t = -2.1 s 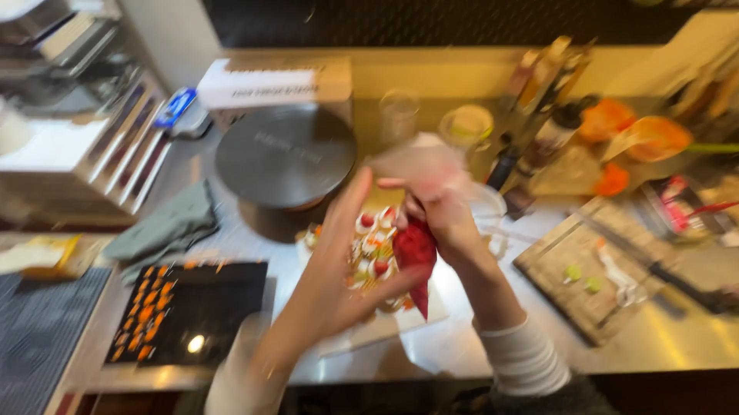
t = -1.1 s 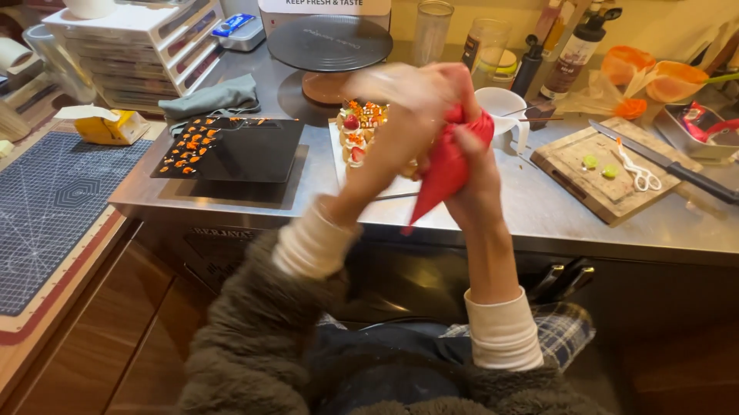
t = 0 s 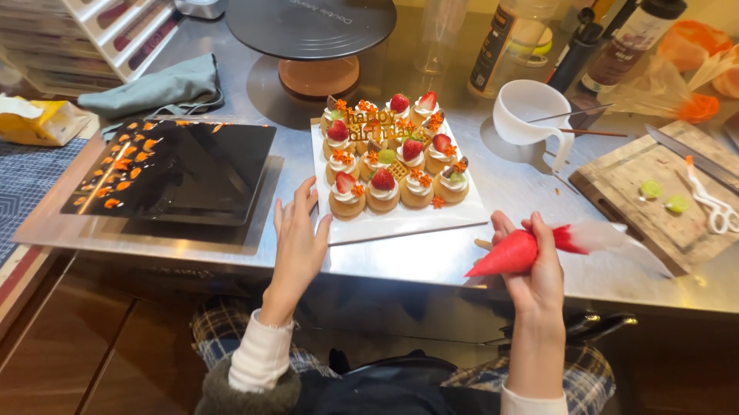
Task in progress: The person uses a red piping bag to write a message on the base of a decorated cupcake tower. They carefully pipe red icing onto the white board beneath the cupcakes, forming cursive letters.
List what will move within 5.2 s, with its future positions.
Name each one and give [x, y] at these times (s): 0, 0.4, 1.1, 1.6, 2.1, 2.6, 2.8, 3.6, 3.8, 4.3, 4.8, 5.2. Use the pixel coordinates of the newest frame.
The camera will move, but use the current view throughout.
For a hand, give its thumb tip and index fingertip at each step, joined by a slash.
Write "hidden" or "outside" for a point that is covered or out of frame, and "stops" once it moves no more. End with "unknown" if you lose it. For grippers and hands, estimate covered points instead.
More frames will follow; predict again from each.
red piping bag: [522, 250] [515, 250] [503, 255] [537, 239] [535, 289] [352, 343] [249, 379] outside outside outside outside outside
white board of decorated cupcakes: [393, 164] [394, 158] [399, 159] [416, 188] stops
left hand: [328, 217]/[319, 181] [333, 212]/[312, 167] [347, 216]/[318, 165] [358, 234]/[357, 225] [455, 367]/[447, 356] outside outside outside unknown
right hand: [533, 215]/[526, 227] [525, 215]/[518, 226] [511, 220]/[503, 231] [567, 199]/[548, 215] [571, 244]/[549, 260] [372, 215]/[359, 251] [265, 226]/[264, 261] outside outside outside outside outside

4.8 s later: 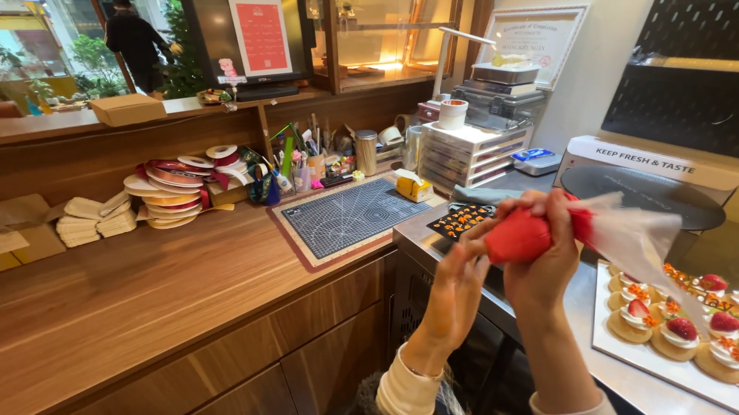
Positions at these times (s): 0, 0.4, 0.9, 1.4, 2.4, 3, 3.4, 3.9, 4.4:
red piping bag: [527, 235] [523, 234] [625, 281] [633, 293] [403, 231] [418, 242] [452, 239] [542, 232] [538, 289]
left hand: [458, 247]/[500, 237] [458, 246]/[499, 241] [548, 281]/[592, 281] [612, 326]/[620, 292] [375, 264]/[377, 260] [388, 275]/[388, 272] [393, 256]/[394, 257] [419, 244]/[419, 243] [574, 154]/[564, 184]
right hand: [551, 197]/[535, 220] [543, 203]/[527, 220] [679, 256]/[645, 279] [694, 277]/[650, 288] [423, 180]/[418, 209] [434, 190]/[433, 219] [481, 198]/[471, 219] [560, 201]/[570, 202] [556, 240]/[531, 265]

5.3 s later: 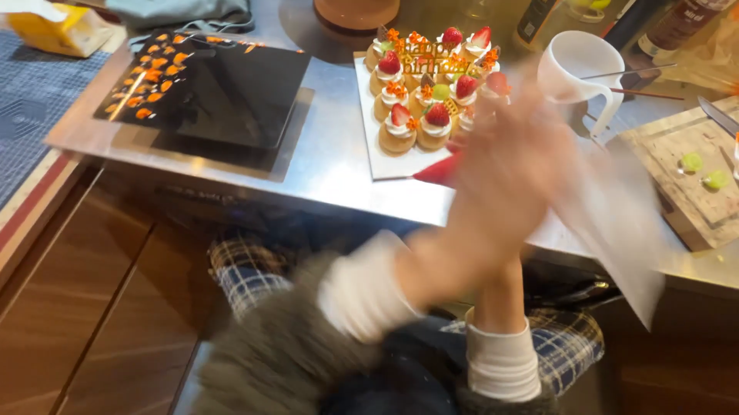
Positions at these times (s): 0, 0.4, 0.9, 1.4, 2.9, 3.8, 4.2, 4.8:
red piping bag: [462, 168] [533, 177] [514, 156] [507, 160] [508, 178] [494, 179] [480, 95] [424, 131]
left hand: [583, 134]/[564, 106] [511, 187]/[524, 139] [463, 161]/[464, 141] [436, 160]/[443, 150] [433, 177]/[437, 172] [424, 190]/[426, 186] [418, 187]/[419, 165] [421, 199]/[398, 153]
right hand: [503, 156]/[494, 168] [571, 156]/[534, 156] [549, 126]/[529, 147] [551, 140]/[527, 170] [552, 154]/[532, 185] [521, 147]/[518, 170] [502, 63]/[488, 93] [438, 107]/[430, 136]

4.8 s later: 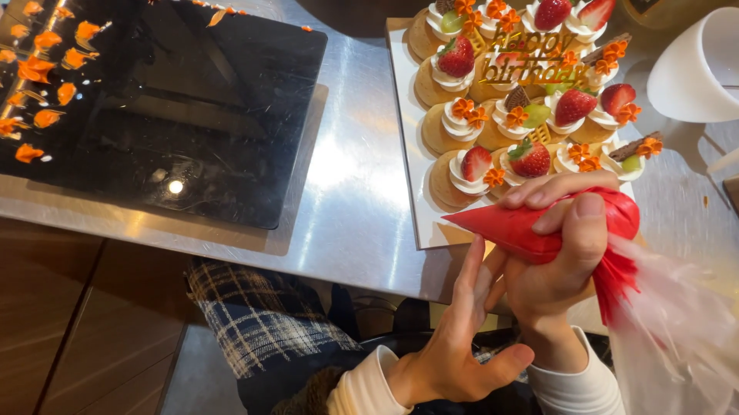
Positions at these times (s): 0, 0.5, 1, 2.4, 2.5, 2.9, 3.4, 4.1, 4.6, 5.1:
red piping bag: [540, 228] [517, 225] stops
left hand: [526, 349]/[477, 238] [511, 336]/[464, 238] [507, 333]/[461, 238] stops
right hand: [584, 201]/[548, 235] [559, 195]/[530, 234] [551, 195]/[521, 235] [549, 194]/[518, 235] [549, 195]/[518, 235] [547, 194]/[516, 235] [548, 194]/[517, 234] [545, 192]/[517, 233] [551, 192]/[521, 234] [557, 190]/[525, 231]

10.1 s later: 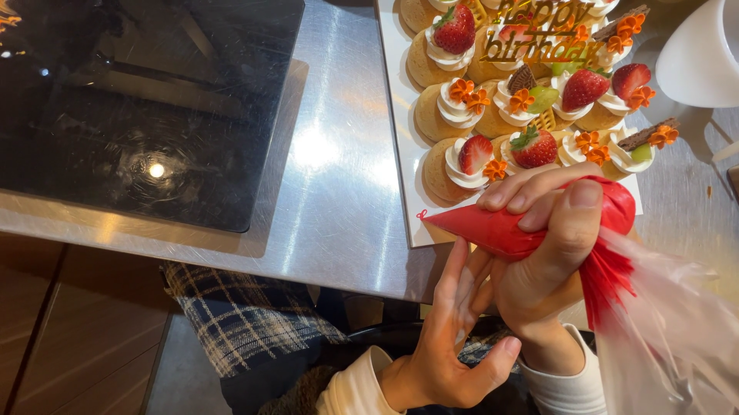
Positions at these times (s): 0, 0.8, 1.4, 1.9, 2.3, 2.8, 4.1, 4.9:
right hand: [583, 191]/[536, 229] [588, 193]/[540, 231] [592, 194]/[543, 231] [595, 192]/[547, 232] stops

